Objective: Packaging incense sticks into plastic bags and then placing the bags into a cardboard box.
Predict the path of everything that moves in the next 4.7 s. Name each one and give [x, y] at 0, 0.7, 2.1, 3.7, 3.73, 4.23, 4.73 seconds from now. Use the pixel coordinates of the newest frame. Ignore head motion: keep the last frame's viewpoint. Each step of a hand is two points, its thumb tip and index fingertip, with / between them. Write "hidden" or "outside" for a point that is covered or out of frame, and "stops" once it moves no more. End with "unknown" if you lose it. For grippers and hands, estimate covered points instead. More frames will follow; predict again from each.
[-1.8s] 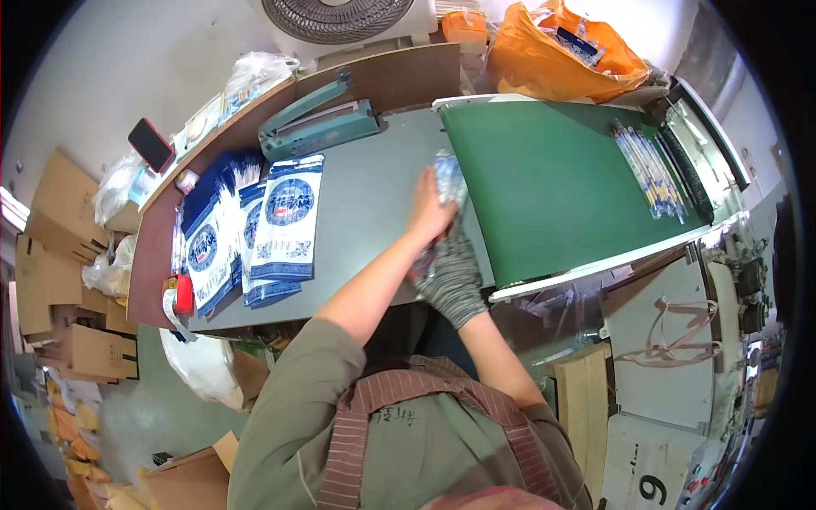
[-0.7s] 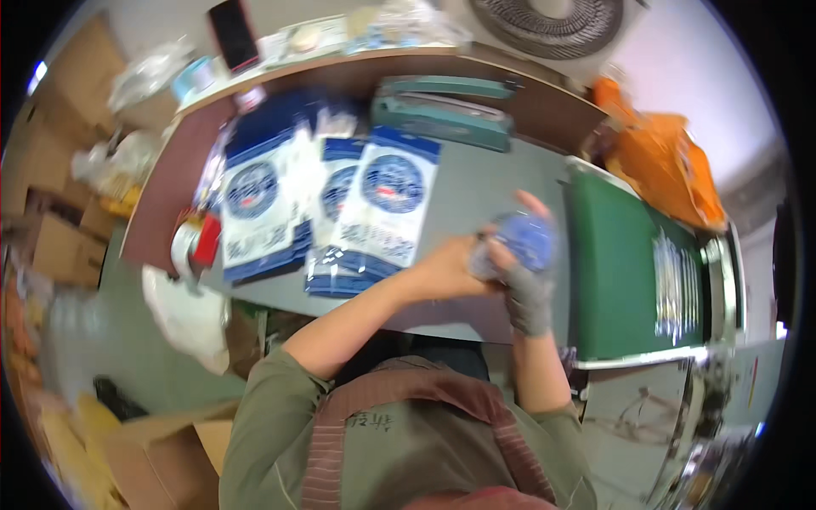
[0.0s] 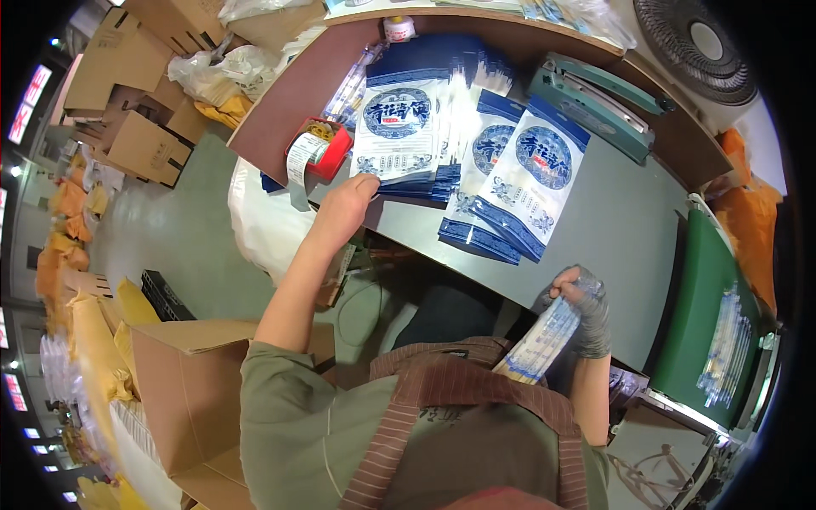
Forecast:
bundle of wrapped incense sticks: [542, 338] [558, 347] [575, 302] hidden hidden hidden hidden
blue and white plastic bag: [396, 127] [514, 202] [596, 247] [579, 112] [571, 108] [543, 163] [585, 223]
stack of filled blue and white bags: [533, 178] [533, 178] [533, 178] [533, 178] [533, 178] [533, 178] [571, 278]
left hand: [374, 194]/[375, 184] [552, 265]/[556, 262] [549, 293]/[565, 282] [578, 18]/[595, 18] [577, 15]/[595, 16] [504, 216]/[521, 204] [570, 315]/[593, 303]
right hand: [567, 286]/[560, 282] [578, 306]/[577, 294] [594, 321]/[612, 297] [677, 87]/[663, 79] [663, 74]/[649, 69] [554, 235]/[552, 214] [621, 234]/[564, 223]

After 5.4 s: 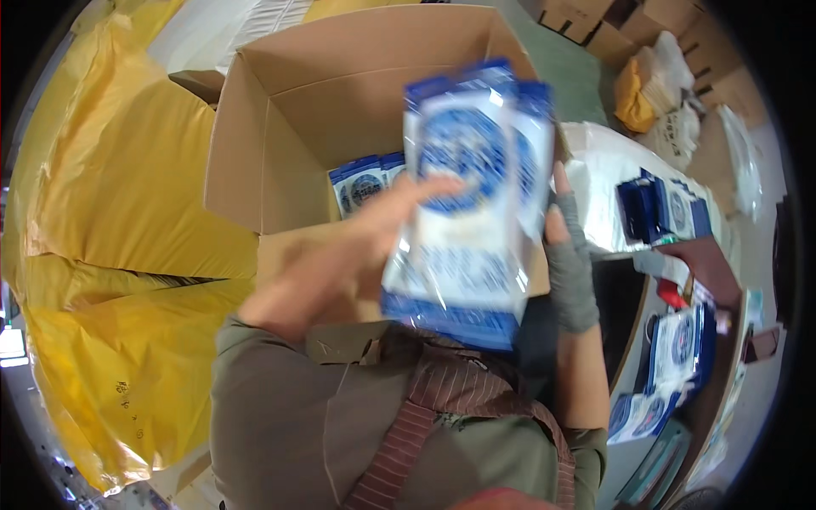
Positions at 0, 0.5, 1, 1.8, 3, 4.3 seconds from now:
blue and white plastic bag: [462, 204] [338, 195] hidden hidden hidden hidden
stack of filled blue and white bags: [482, 210] [356, 197] hidden hidden hidden hidden
bundle of wrapped incense sticks: outside outside outside outside [600, 496] [570, 486]
blue and white plastic bag: [672, 347] [672, 347] [672, 347] [672, 347] [672, 347] [626, 435]
left hand: [466, 186]/[478, 181] [327, 189]/[327, 193] [516, 217]/[534, 201] [557, 499]/[586, 498] [565, 498]/[570, 492] [594, 451]/[595, 450]
right hand: [550, 221]/[546, 187] [458, 239]/[472, 211] [531, 315]/[554, 297] [544, 486]/outside [620, 496]/[634, 507] [588, 479]/[588, 474]

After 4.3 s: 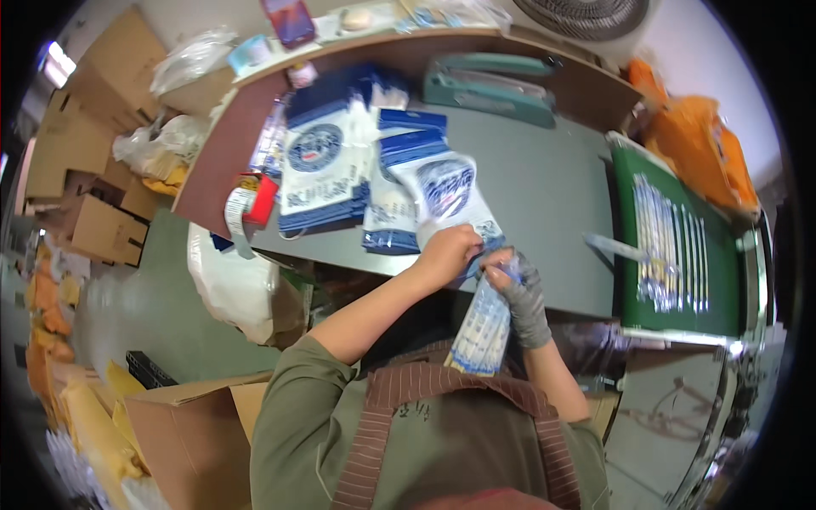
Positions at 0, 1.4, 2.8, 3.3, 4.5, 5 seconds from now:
bundle of wrapped incense sticks: [486, 319] [499, 273] hidden hidden hidden hidden
blue and white plastic bag: [444, 198] [499, 204] [414, 180] [416, 257] [261, 444] [266, 409]
stack of filled blue and white bags: [395, 191] [395, 191] [395, 191] [435, 294] [288, 415] [277, 407]
left hand: [468, 245]/[467, 243] [469, 260]/[476, 233] [382, 218]/[391, 204] [425, 312]/[430, 300] [244, 450]/[247, 430] [254, 413]/[263, 410]
right hand: [489, 272]/[486, 266] [525, 273]/[537, 249] [472, 246]/[464, 233] [466, 233]/[424, 243] [243, 421]/[254, 415] [300, 326]/[301, 302]

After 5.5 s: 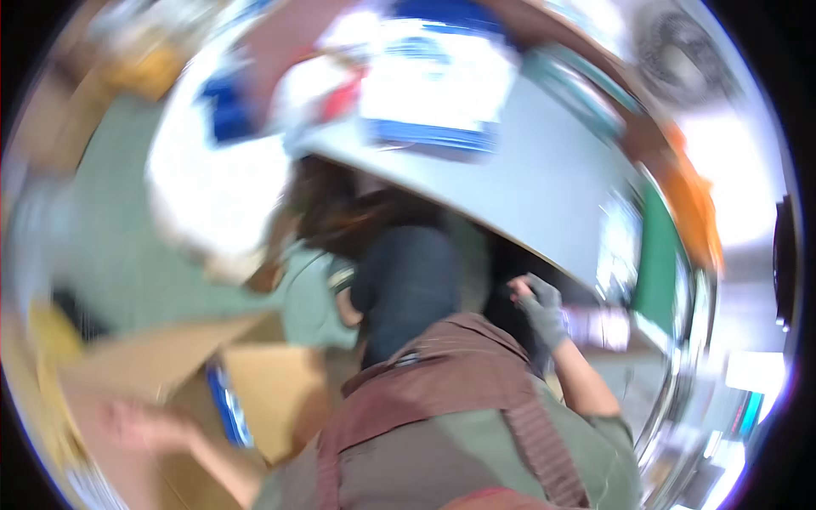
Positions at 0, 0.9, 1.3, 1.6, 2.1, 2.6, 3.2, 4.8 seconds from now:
bundle of wrapped incense sticks: [618, 249] [612, 231] [569, 212] [675, 185] [634, 241] [592, 274] [594, 273] [580, 293]
blue and white plastic bag: [431, 83] [431, 83] [431, 83] [431, 83] [431, 83] [424, 69] [446, 63] [543, 169]
left hand: [138, 412]/[127, 407] [564, 209]/[577, 176] [579, 172]/[539, 150] [646, 212]/[618, 127] [591, 275]/[586, 267] [381, 139]/[391, 122] [440, 101]/[428, 92] [524, 225]/[528, 219]
right hand: [520, 285]/[515, 287] [553, 271]/[573, 240] [554, 175]/[557, 172] [621, 173]/[625, 151] [627, 215]/[640, 176] [572, 230]/[561, 231] [577, 231]/[567, 233] [546, 242]/[542, 229]

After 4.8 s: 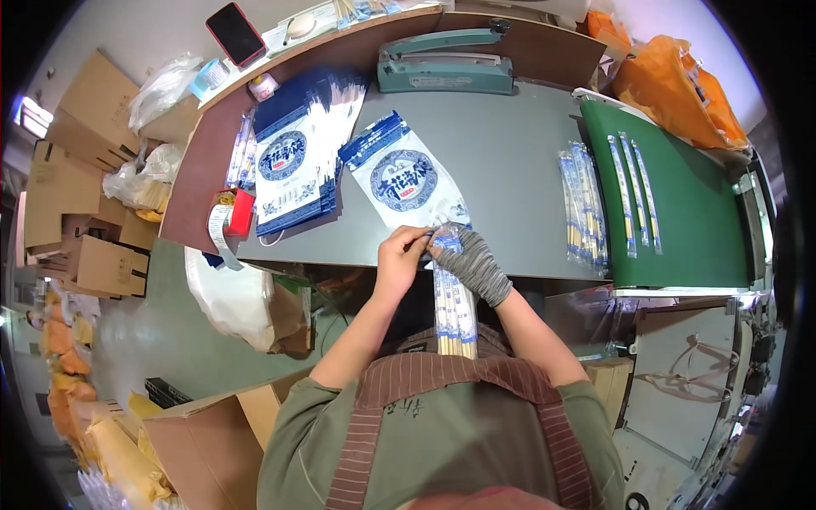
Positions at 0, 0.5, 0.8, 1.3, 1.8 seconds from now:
bundle of wrapped incense sticks: [454, 293] [458, 315] [443, 307] [447, 230] [452, 163]
blue and white plastic bag: [408, 182] [457, 233] [424, 245] [448, 208] [457, 141]
left hand: [422, 240]/[425, 233] [451, 312]/[459, 297] [434, 313]/[435, 306] [420, 276]/[420, 257] [392, 68]/[415, 58]
right hand: [431, 250]/[435, 237] [457, 345]/[463, 295] [462, 331]/[475, 307] [479, 270]/[470, 240] [511, 60]/[499, 62]

